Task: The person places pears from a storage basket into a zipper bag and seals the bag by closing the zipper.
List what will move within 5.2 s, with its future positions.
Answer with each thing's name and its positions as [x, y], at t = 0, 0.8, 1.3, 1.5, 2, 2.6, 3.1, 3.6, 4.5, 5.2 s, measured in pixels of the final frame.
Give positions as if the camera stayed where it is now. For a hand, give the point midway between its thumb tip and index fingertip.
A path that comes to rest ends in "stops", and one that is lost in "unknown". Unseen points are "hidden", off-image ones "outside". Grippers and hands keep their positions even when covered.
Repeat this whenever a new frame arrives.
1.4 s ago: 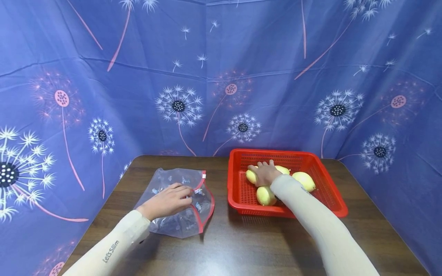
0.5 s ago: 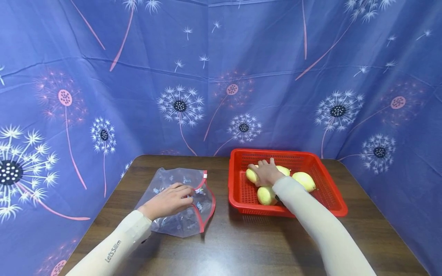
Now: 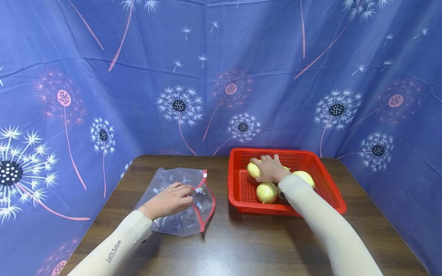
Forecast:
clear zipper bag with red seal: [178, 202] [179, 202] [179, 202] [178, 202] [178, 202] [176, 202] [174, 202] [169, 203] [162, 205] [162, 205]
yellow pear: [255, 169] [254, 167] [248, 171] [245, 172] [236, 177] [226, 182] [217, 191] [209, 202] [198, 209] [196, 207]
right hand: [258, 171] [257, 168] [250, 173] [247, 175] [237, 180] [228, 185] [218, 194] [210, 206] [198, 213] [197, 211]

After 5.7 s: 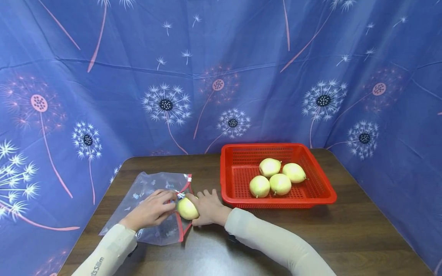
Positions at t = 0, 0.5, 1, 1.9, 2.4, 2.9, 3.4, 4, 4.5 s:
yellow pear: [188, 208] [186, 206] [182, 204] [175, 200] [180, 201] [176, 200] [177, 202] [180, 202] [181, 202]
left hand: [177, 213] [178, 212] [178, 213] [179, 212] [177, 210] [177, 207] [175, 203] stops
right hand: [192, 211] [194, 206] [196, 208] [192, 210] [196, 212] [192, 211] [194, 211] [196, 211] [205, 199]

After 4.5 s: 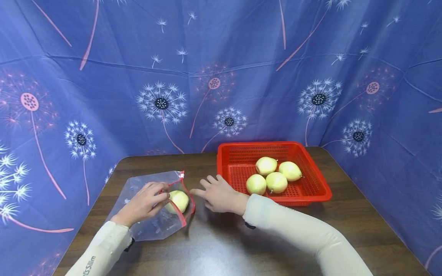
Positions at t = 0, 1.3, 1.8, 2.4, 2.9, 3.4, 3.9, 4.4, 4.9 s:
yellow pear: [256, 185] [256, 185] [256, 185] [255, 185] [255, 186] [254, 185] [250, 182] [247, 180] [248, 179]
right hand: [201, 198] [234, 179] [244, 180] [258, 185] [263, 186] [261, 185] [256, 184] [251, 182] [254, 180]

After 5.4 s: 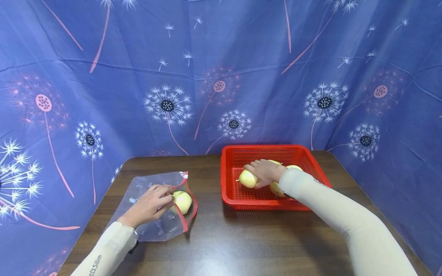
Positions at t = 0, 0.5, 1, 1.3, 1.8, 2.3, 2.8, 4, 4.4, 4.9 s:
yellow pear: [249, 179] [247, 175] [243, 172] [240, 172] [235, 173] [225, 178] [214, 185] [196, 200] [190, 202] [189, 202]
right hand: [255, 180] [253, 176] [250, 175] [247, 175] [240, 175] [230, 180] [219, 187] [201, 203] [195, 204] [193, 205]

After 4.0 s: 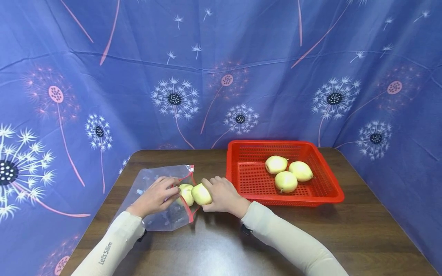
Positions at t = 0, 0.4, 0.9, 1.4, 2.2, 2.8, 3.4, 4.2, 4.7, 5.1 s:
yellow pear: [202, 194] [197, 195] [196, 195] [194, 194] [190, 198] [188, 199] [176, 211] stops
right hand: [207, 197] [201, 197] [199, 199] [194, 197] [197, 199] [198, 197] [193, 204] [196, 212] [200, 217] [207, 214]

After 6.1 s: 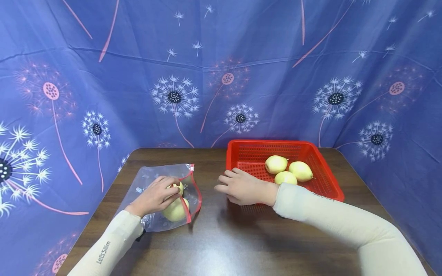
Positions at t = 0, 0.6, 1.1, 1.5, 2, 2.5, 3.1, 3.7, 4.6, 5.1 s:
right hand: [226, 194] [240, 181] [255, 169] [264, 165] [272, 163] [280, 162] [279, 164] [279, 164] [284, 163] [283, 162]

